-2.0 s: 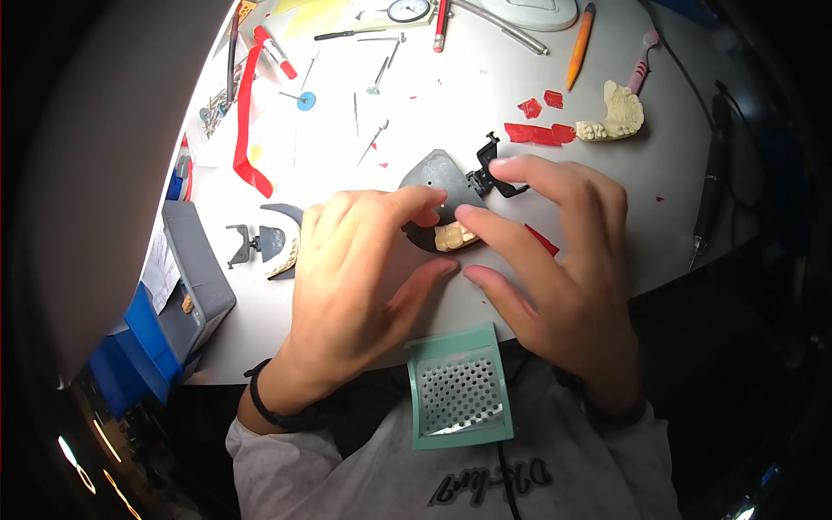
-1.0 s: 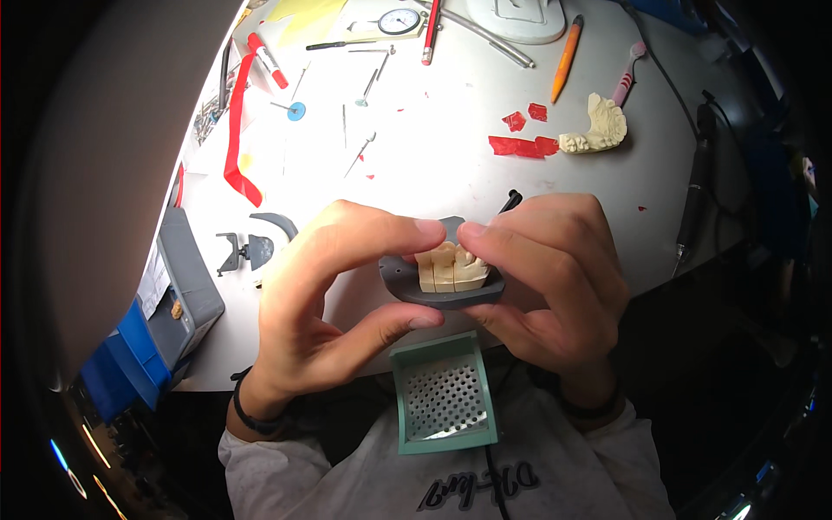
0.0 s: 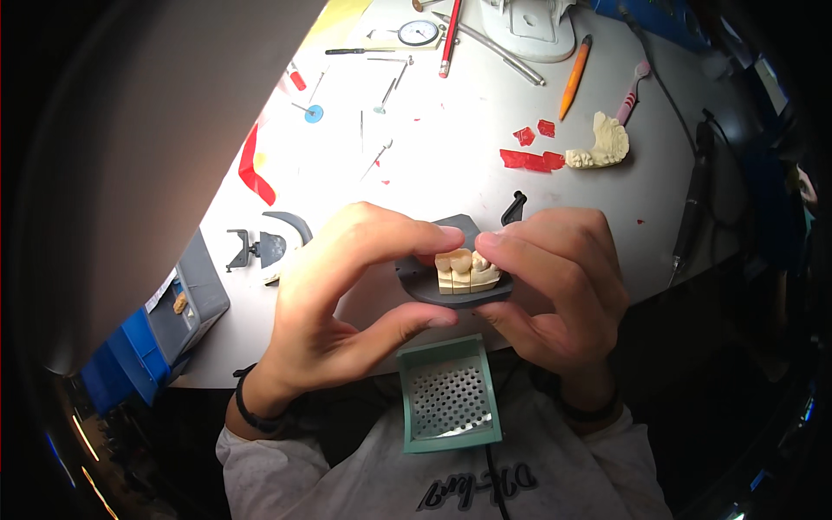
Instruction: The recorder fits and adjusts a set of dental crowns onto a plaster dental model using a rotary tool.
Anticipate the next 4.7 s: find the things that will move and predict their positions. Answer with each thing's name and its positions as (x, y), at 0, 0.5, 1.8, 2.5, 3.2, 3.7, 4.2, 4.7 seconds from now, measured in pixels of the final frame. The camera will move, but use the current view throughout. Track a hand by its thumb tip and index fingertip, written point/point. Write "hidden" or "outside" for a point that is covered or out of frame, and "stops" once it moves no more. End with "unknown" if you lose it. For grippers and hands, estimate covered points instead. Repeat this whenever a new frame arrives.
plaster dental model on gray base: (455, 274) (456, 276) (451, 283) (440, 276) (436, 272) stops
larger molar crown: (460, 261) (464, 264) (448, 261) (452, 261) (447, 246) (468, 235) (445, 242) (443, 247)
smaller premolar crown: (443, 263) (447, 263) (430, 262) (438, 262) (431, 255) (417, 247) (429, 250) (427, 248)
left hand: (445, 320)/(449, 238) (447, 325)/(421, 214) (427, 339)/(422, 244) (431, 312)/(426, 246) (430, 304)/(421, 235) (420, 300)/(410, 224) (426, 303)/(419, 237) (426, 302)/(419, 236)
right hand: (469, 290)/(486, 239) (467, 291)/(472, 246) (478, 286)/(490, 250) (463, 278)/(467, 254) (468, 240)/(476, 236) (485, 250)/(487, 237) (458, 249)/(460, 241) (459, 257)/(456, 246)

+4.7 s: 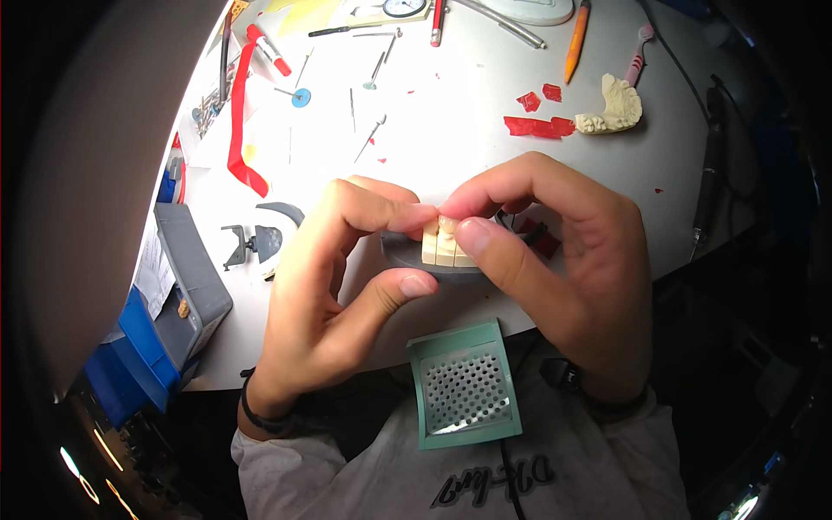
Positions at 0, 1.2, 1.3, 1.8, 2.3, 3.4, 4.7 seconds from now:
larger molar crown: (447, 226) (449, 230) (448, 230) (444, 236) (438, 247) (451, 237) (443, 228)
smaller premolar crown: (430, 227) (433, 229) (431, 228) (429, 234) (423, 245) (429, 230) (426, 229)
left hand: (433, 287)/(421, 215) (433, 288)/(422, 221) (431, 288)/(420, 221) (424, 274)/(408, 210) (406, 247)/(398, 221) (414, 244)/(403, 215) (439, 304)/(415, 209)
right hand: (466, 236)/(463, 223) (473, 269)/(453, 213) (472, 268)/(454, 213) (467, 269)/(453, 222) (465, 273)/(447, 230) (454, 267)/(452, 221) (462, 266)/(459, 207)

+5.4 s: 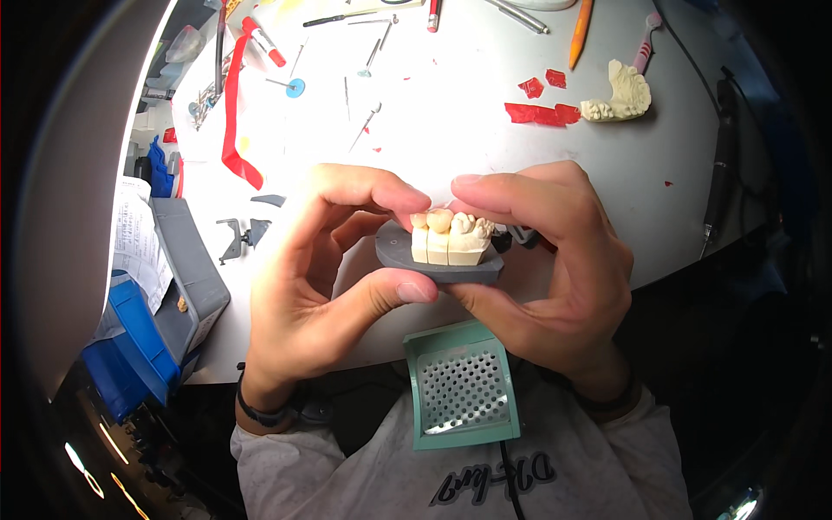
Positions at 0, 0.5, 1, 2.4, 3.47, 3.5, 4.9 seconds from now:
plaster dental model on gray base: (442, 248) (406, 207) (415, 285) (430, 335) (438, 326) (438, 326) (459, 249)
larger molar crown: (439, 220) (417, 192) (444, 241) (428, 256) hidden hidden (444, 215)
smaller premolar crown: (420, 220) (397, 200) hidden (437, 260) hidden hidden (512, 219)
left hand: (433, 302)/(404, 191) (427, 267)/(390, 183) (367, 262)/(353, 141) (227, 469)/(413, 214) (381, 427)/(433, 237) (386, 421)/(433, 237) (437, 247)/(447, 188)
right hand: (461, 264)/(464, 185) (466, 229)/(456, 177) (469, 248)/(453, 221) (457, 286)/(463, 222) (466, 271)/(480, 234) (466, 271)/(480, 233) (559, 247)/(576, 235)

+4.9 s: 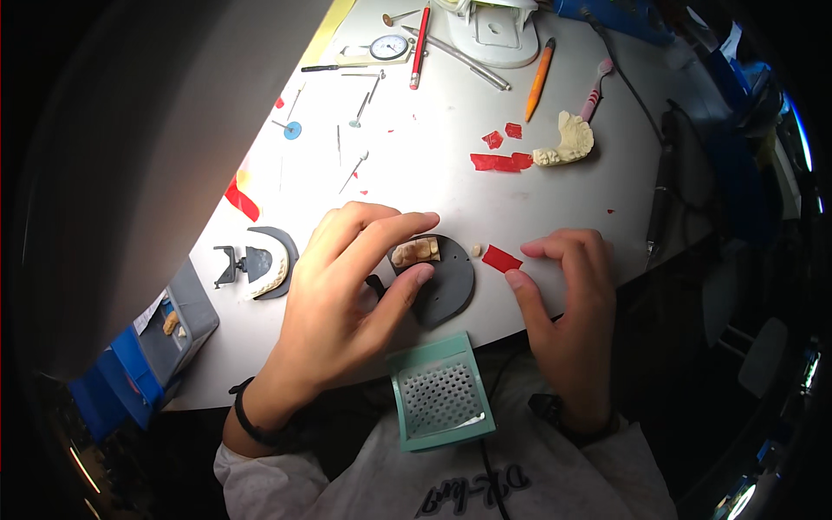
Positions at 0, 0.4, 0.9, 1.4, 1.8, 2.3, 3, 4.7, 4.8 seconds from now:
plaster dental model on gray base: (433, 276) (435, 278) (438, 276) (435, 284) (435, 284) (434, 282) (428, 281) (434, 346) (432, 347)
larger molar crown: (420, 248) (420, 247) (423, 246) (426, 246) (425, 248) (422, 247) (413, 245) hidden (421, 308)
smaller premolar crown: (476, 250) (476, 250) (482, 247) (447, 241) (437, 245) (433, 244) (424, 241) hidden (438, 310)
left hand: (414, 275)/(423, 225) (414, 263)/(418, 240) (416, 261)/(410, 249) (413, 261)/(409, 246) (409, 262)/(411, 246) (406, 264)/(404, 237) (406, 262)/(401, 229) (409, 341)/(413, 287) (412, 339)/(397, 246)
right hand: (517, 272)/(531, 261) (496, 281)/(490, 257) (487, 253)/(489, 238) (446, 247)/(448, 230) (436, 254)/(445, 241) (437, 256)/(448, 241) (454, 244)/(443, 237) (426, 314)/(454, 295) (426, 321)/(452, 295)

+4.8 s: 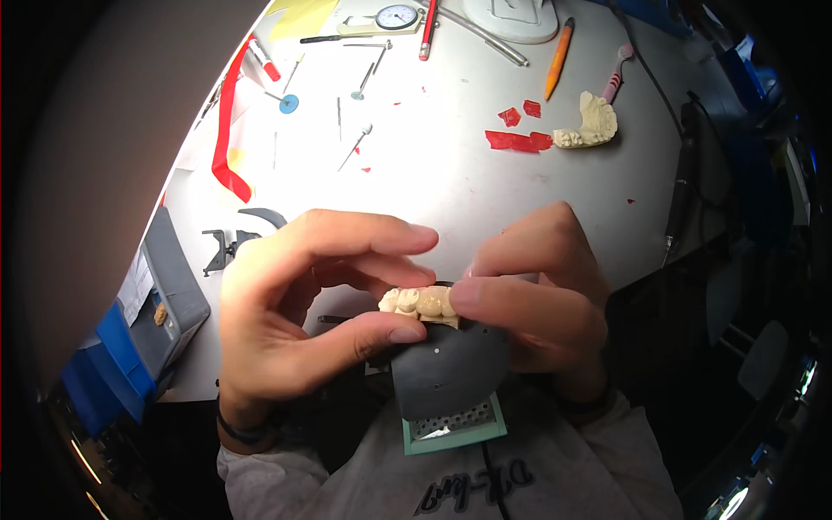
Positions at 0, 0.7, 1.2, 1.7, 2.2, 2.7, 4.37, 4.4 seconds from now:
plaster dental model on gray base: (442, 347) (466, 280) (466, 302) (465, 305) (416, 218) (420, 223) (417, 265) (418, 266)
larger molar crown: (430, 302) (494, 268) (472, 282) (470, 289) (422, 235) (405, 251) (406, 231) (407, 232)
smaller premolar crown: (449, 304) (475, 264) (455, 275) (453, 282) (407, 238) (392, 248) hidden hidden
small rectangle of red articulating paper: (522, 254) (522, 254) (522, 254) (522, 254) (522, 254) (567, 240) (424, 258) (427, 262)
left hand: (419, 337)/(403, 231) (426, 340)/(414, 238) (412, 323)/(438, 237) (415, 330)/(435, 237) (392, 269)/(408, 206) (369, 258)/(423, 231) (400, 243)/(393, 224) (402, 244)/(395, 225)
right hand: (434, 315)/(468, 290) (464, 300)/(491, 249) (448, 296)/(475, 257) (458, 295)/(472, 265) (536, 262)/(550, 218) (572, 244)/(582, 244) (448, 271)/(452, 278) (451, 270)/(455, 277)

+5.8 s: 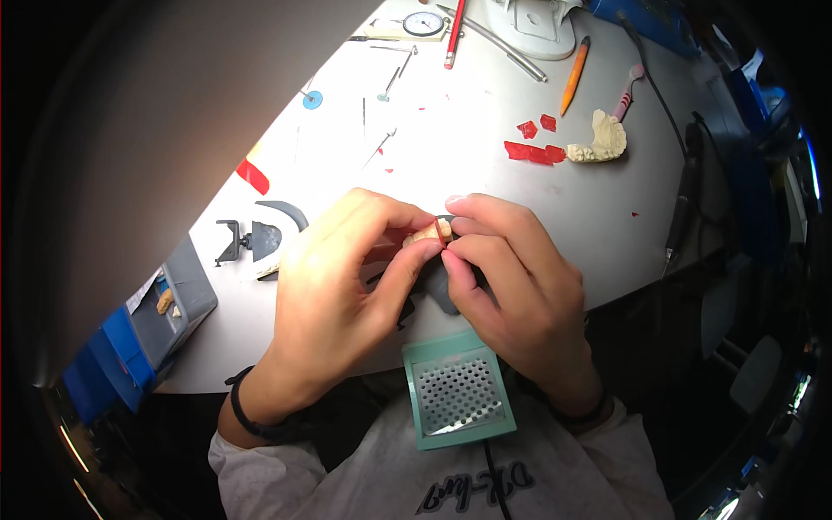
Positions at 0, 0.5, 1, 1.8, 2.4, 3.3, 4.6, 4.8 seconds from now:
plaster dental model on gray base: (439, 266) (444, 267) (450, 274) (450, 278) (448, 279) (463, 274) (459, 270) (459, 261)
larger molar crown: (430, 231) (433, 231) (429, 231) (429, 229) (433, 229) (425, 226) (408, 241) (418, 251)
small rectangle of red articulating paper: (438, 233) (441, 231) (442, 248) (446, 245) (449, 242) (444, 247) (443, 260) (443, 260)
left hand: (425, 244)/(426, 222) (428, 242)/(425, 223) (420, 242)/(420, 221) (418, 244)/(416, 229) (426, 244)/(423, 228) (416, 238)/(419, 227) (403, 258)/(413, 222) (404, 274)/(416, 233)
right hand: (456, 251)/(466, 245) (458, 250)/(470, 242) (461, 230)/(455, 220) (466, 229)/(462, 221) (461, 229)/(468, 226) (459, 232)/(461, 228) (455, 235)/(460, 224) (582, 208)/(593, 175)

